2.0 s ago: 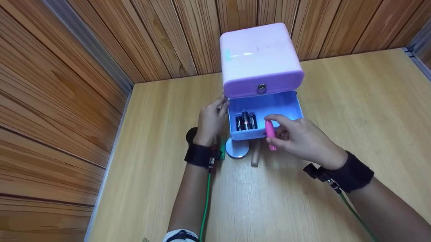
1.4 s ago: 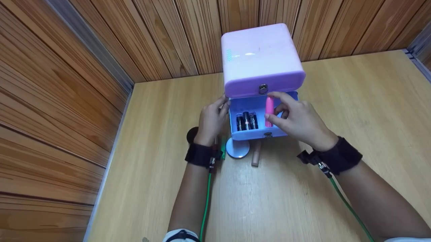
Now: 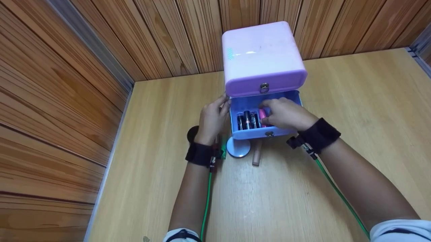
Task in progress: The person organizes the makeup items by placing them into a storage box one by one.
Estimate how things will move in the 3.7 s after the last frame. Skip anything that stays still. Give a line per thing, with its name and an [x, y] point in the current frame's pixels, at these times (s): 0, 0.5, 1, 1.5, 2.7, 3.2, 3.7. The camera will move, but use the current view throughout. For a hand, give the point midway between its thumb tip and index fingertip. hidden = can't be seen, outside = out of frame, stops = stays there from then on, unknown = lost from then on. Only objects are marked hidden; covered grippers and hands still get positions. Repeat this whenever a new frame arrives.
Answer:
beige makeup tube: [257, 153] [257, 153] [257, 153] [257, 153] [268, 167] [271, 163] [277, 132]
right hand: [262, 116] [263, 112] [262, 117] [259, 154] [267, 163] [269, 156] [276, 126]

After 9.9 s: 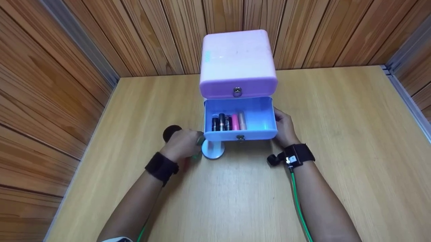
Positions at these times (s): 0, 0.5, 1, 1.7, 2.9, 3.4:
green lip balm tube: [199, 147] [199, 147] [185, 132] [226, 119] [253, 120] [252, 120]
left hand: [205, 144] [207, 143] [191, 126] [234, 110] [262, 115] [260, 118]

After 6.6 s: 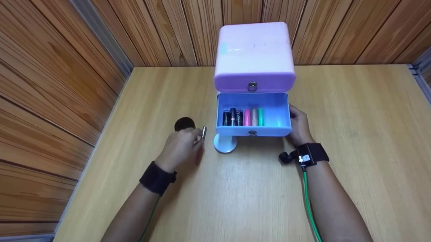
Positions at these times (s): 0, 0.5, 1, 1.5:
red lip pencil with silver cap: [201, 145] [202, 144] [199, 143] [194, 126]
left hand: [206, 139] [205, 147] [202, 144] [195, 133]

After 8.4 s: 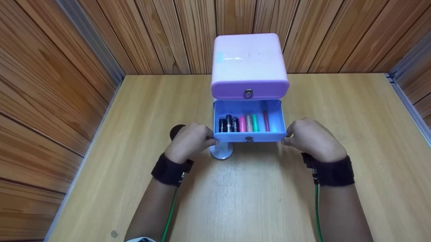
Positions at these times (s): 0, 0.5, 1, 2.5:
blue storage box drawer: [249, 122] [249, 122] [249, 122] [249, 112]
left hand: [218, 144] [218, 143] [217, 141] [218, 122]
right hand: [287, 144] [289, 144] [286, 139] [283, 118]

